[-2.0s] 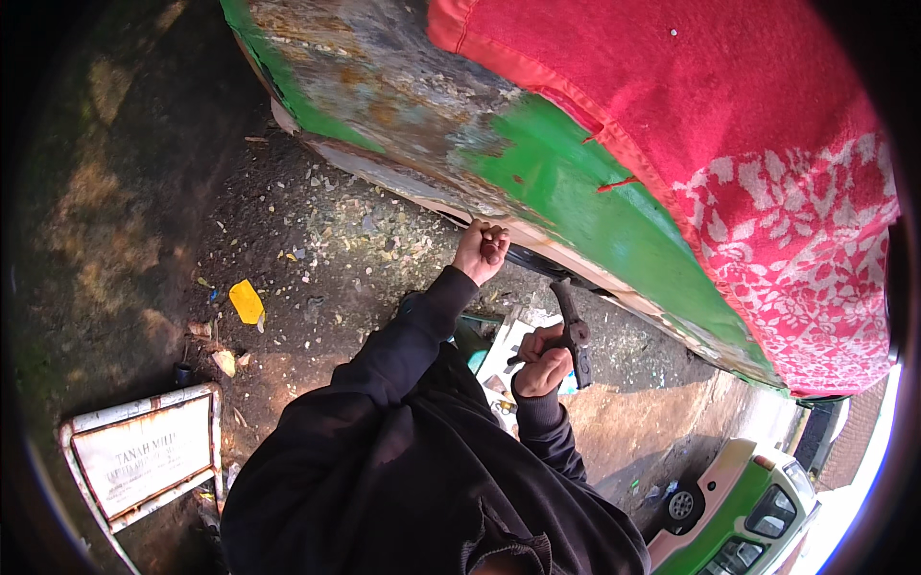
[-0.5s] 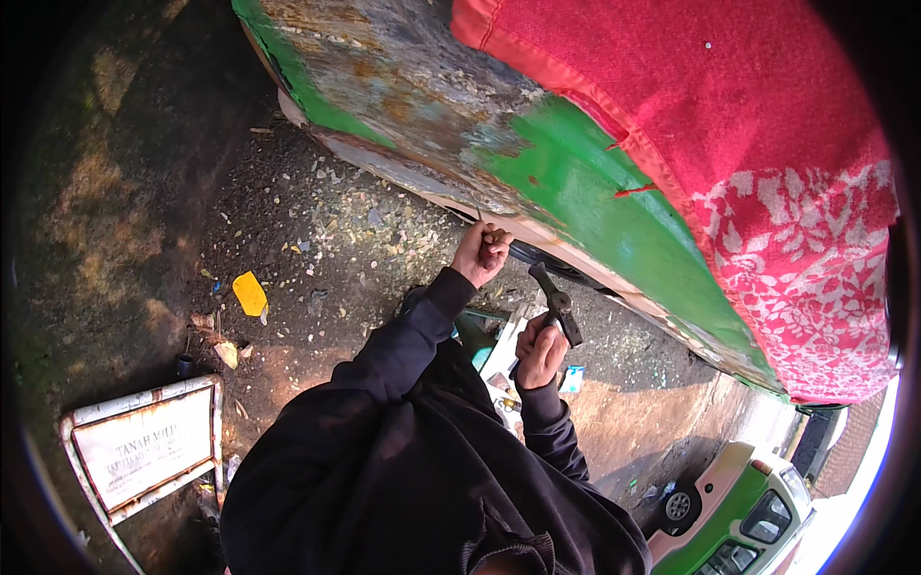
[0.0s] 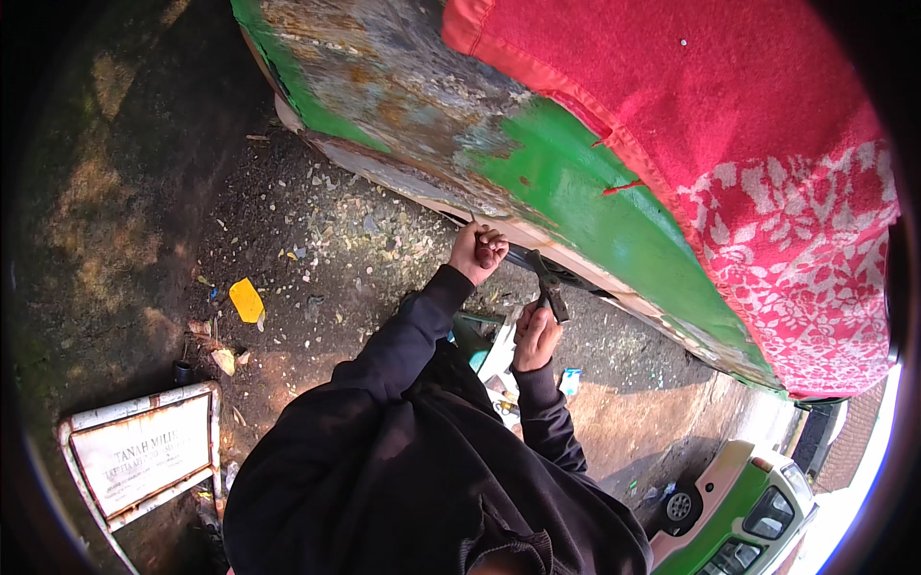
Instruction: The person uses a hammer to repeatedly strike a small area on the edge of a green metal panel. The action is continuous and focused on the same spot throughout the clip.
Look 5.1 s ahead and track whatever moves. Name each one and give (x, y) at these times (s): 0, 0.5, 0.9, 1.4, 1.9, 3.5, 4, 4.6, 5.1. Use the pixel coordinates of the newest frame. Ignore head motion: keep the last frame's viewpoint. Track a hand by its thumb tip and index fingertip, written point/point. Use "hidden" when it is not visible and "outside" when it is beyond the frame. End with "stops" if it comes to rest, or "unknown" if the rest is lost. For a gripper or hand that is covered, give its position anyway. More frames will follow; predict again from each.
metal hammer: (547, 290) (528, 324) (547, 317) (562, 345) (539, 292) (518, 299) (520, 347) (517, 284) (553, 319)
right hand: (542, 308)/(523, 318) (518, 345)/(511, 343) (524, 327)/(516, 320) (533, 339)/(528, 329) (534, 315)/(517, 314) (506, 324)/(510, 310) (501, 336)/(503, 325) (512, 308)/(509, 307) (535, 326)/(520, 316)

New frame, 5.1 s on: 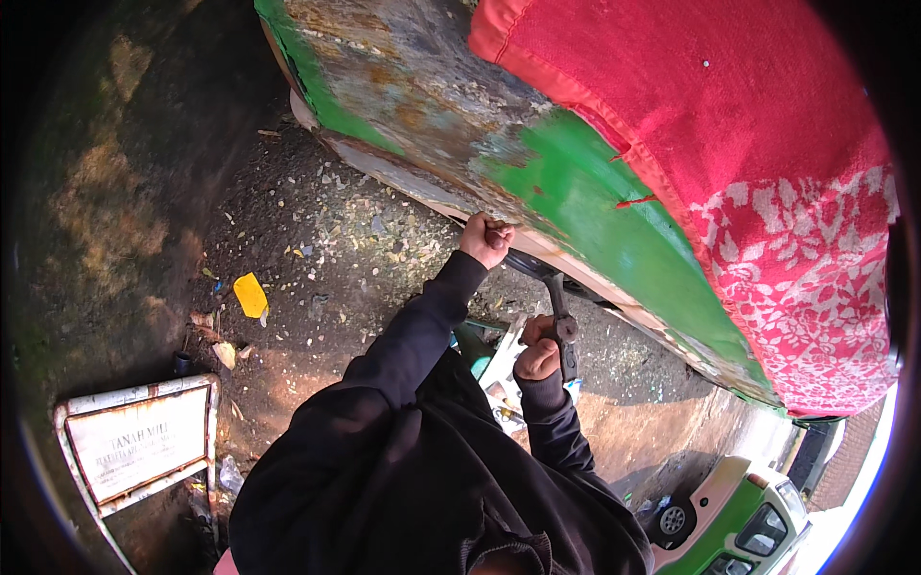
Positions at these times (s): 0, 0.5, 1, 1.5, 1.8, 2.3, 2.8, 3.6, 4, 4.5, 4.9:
metal hammer: (563, 329) (519, 269) (550, 293) (544, 292) (549, 278) (551, 273) (553, 299) (555, 303) (534, 305) (520, 310) (503, 312)
red-handled screwdriver: (491, 227) (500, 233) (463, 240) (492, 242) (513, 221) (491, 233) (464, 235) (417, 255) (466, 234) stops
left hand: (495, 217)/(488, 225) (503, 217)/(496, 227) (465, 246)/(463, 246) (500, 236)/(492, 240) (507, 208)/(508, 215) (495, 219)/(489, 225) (466, 241)/(459, 242) (424, 259)/(418, 262) (471, 242)/(466, 244) (475, 239)/(470, 240) (477, 236)/(468, 239)
right hand: (545, 335)/(530, 325) (531, 310)/(527, 308) (553, 306)/(531, 322) (545, 305)/(524, 325) (539, 291)/(527, 303) (551, 284)/(532, 302) (555, 312)/(535, 332) (559, 319)/(540, 338) (535, 319)/(519, 338) (523, 324)/(505, 344) (506, 325)/(490, 345)

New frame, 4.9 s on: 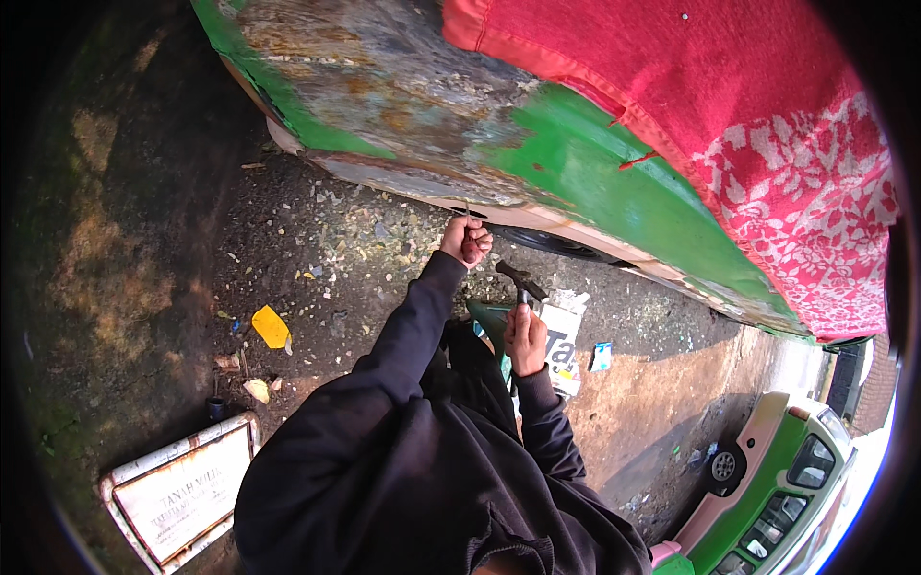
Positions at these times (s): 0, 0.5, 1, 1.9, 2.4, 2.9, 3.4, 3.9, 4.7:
metal hammer: (521, 293) (516, 287) (519, 277) (565, 261) (527, 240) (550, 265) (541, 275) (542, 270) (583, 310)
red-handled screwdriver: (468, 223) (469, 223) (485, 217) (491, 210) (494, 215) (439, 246) (462, 222) (470, 227) (489, 218)
left hand: (478, 223)/(470, 228) (477, 218)/(468, 225) (484, 207)/(479, 215) (485, 199)/(484, 206) (487, 205)/(483, 212) (449, 235)/(446, 236) (471, 229)/(469, 230) (477, 227)/(474, 230) (485, 206)/(481, 212)
right hand: (527, 305)/(514, 327) (520, 300)/(509, 324) (518, 296)/(516, 298) (554, 283)/(539, 287) (540, 270)/(538, 276) (553, 278)/(541, 301) (546, 287)/(535, 309) (548, 282)/(537, 305) (551, 303)/(541, 297)

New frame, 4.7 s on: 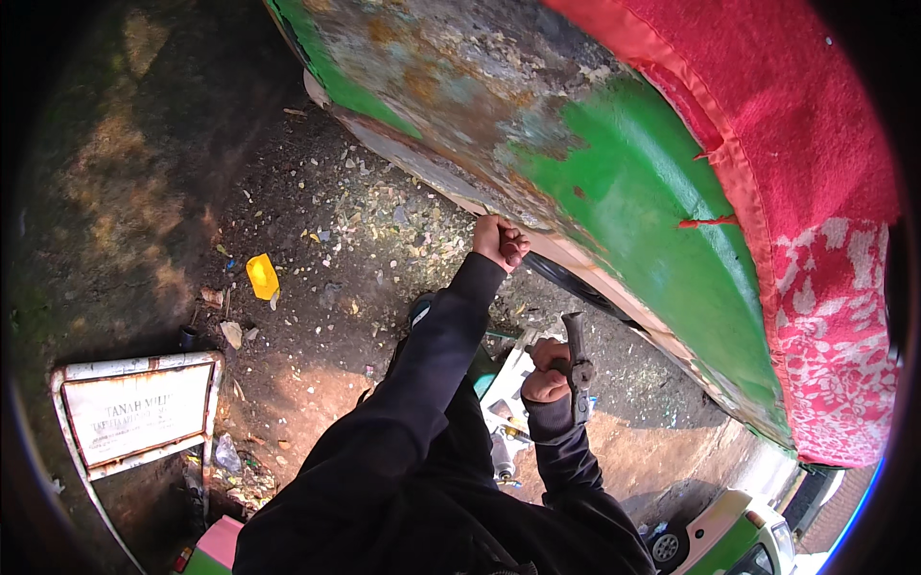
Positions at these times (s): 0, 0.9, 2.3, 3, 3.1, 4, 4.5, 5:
metal hammer: (576, 369) (579, 301) (536, 306) (524, 284) (542, 297) (526, 347) (506, 325) (526, 342)
red-handled screwdriver: (505, 234) (438, 249) (490, 228) (467, 242) (458, 254) (484, 240) stops
left hand: (504, 221)/(499, 225) (447, 246)/(444, 248) (494, 217)/(491, 222) (468, 231)/(461, 237) (463, 243)/(456, 248) (491, 250)/(486, 251) (496, 239)/(490, 243) (490, 236)/(482, 241)
right hand: (542, 352)/(534, 340) (572, 320)/(551, 331) (520, 331)/(529, 320) (515, 311)/(515, 302) (525, 319)/(521, 315) (512, 357)/(515, 344) (512, 342)/(520, 337) (512, 368)/(520, 347)

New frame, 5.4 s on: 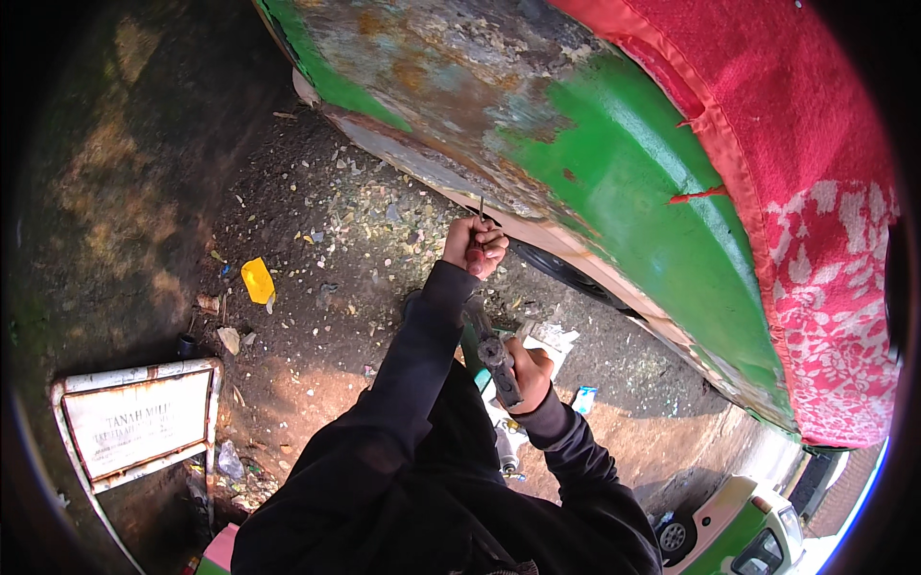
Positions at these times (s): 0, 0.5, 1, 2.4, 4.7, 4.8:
metal hammer: (494, 354) (468, 294) (480, 342) (463, 334) (393, 318) (391, 326)
red-handled screwdriver: (479, 224) (473, 218) (477, 222) (462, 218) (453, 215) (454, 212)
left hand: (483, 227)/(479, 229) (477, 215)/(480, 216) (479, 222)/(476, 226) (464, 226)/(475, 219) (452, 217)/(463, 215) (452, 216)/(465, 213)
right hand: (492, 362)/(500, 352) (473, 324)/(492, 319) (476, 355)/(491, 348) (469, 352)/(479, 344) (402, 331)/(425, 322) (402, 330)/(425, 321)

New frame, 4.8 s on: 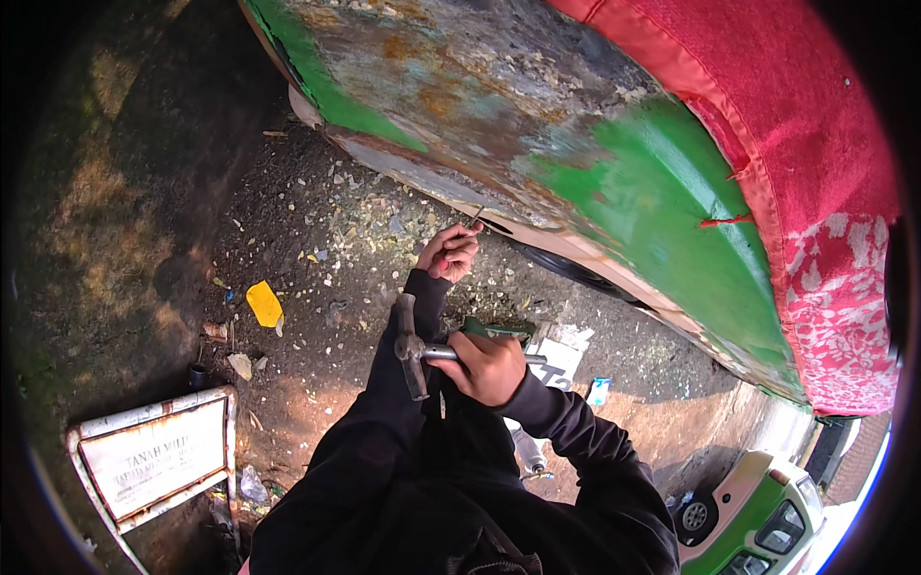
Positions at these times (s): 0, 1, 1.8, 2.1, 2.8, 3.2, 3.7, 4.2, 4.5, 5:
metal hammer: (427, 351) (449, 329) (503, 290) (537, 296) (544, 284) (542, 289) (544, 295) (554, 302) (555, 299) (579, 274)
red-handled screwdriver: (469, 226) (467, 225) (493, 229) (507, 222) (472, 228) (484, 229) (488, 230) (491, 228) (495, 224) (514, 227)
left hand: (468, 230)/(480, 226) (473, 225)/(481, 224) (499, 215)/(500, 216) (505, 207)/(503, 213) (482, 232)/(481, 232) (497, 231)/(495, 233) (500, 228)/(507, 235) (499, 223)/(500, 231) (501, 217)/(506, 230) (499, 209)/(505, 219)
right hand: (440, 354)/(460, 342) (459, 349)/(477, 338) (513, 317)/(521, 310) (527, 320)/(533, 304) (535, 301)/(534, 324) (537, 306)/(534, 331) (541, 313)/(537, 340) (549, 320)/(540, 342) (551, 317)/(542, 344) (572, 295)/(553, 316)

